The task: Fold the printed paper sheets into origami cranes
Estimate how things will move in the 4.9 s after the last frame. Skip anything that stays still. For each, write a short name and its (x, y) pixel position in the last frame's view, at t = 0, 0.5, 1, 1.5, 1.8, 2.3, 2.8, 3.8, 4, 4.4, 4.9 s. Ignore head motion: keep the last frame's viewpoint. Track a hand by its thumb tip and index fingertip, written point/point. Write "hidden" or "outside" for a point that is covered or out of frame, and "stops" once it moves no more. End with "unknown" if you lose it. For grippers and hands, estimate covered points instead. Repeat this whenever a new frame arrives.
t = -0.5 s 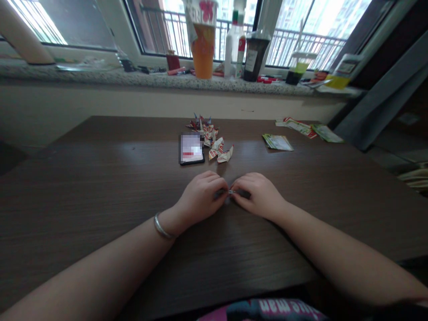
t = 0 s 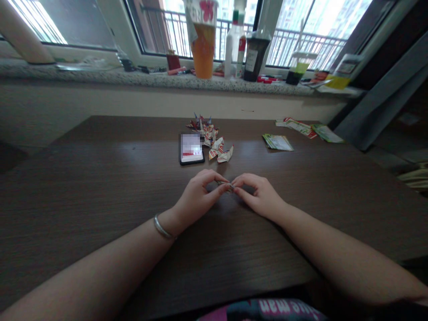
small folded green printed paper: (228, 186) (229, 191) (227, 183) (227, 183) (227, 182) (228, 183) (228, 186) (232, 189) (234, 193) stops
left hand: (229, 186)/(227, 186) (229, 188)/(229, 192) (229, 191)/(227, 191) (228, 189)/(226, 194) (228, 186)/(230, 183) (228, 185)/(228, 188) (229, 186)/(234, 183) (231, 192)/(233, 193) (231, 196)/(232, 197) (233, 199)/(232, 201) (235, 199)/(231, 202)

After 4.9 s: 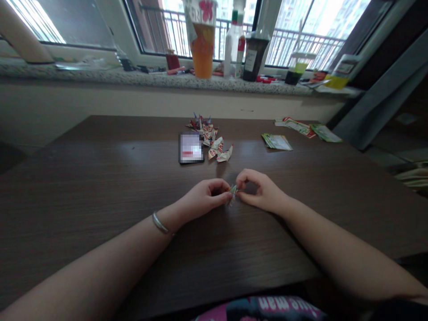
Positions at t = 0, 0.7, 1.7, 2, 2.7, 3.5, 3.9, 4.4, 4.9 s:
small folded green printed paper: (233, 193) (233, 192) (232, 191) (232, 190) (231, 191) (227, 186) stops
left hand: (234, 196)/(230, 200) (235, 198)/(231, 199) (236, 196)/(233, 196) (237, 196)/(231, 198) (236, 195)/(232, 199) (234, 187)/(229, 193) (233, 187)/(228, 192) (233, 188)/(230, 186) (233, 186)/(230, 189)

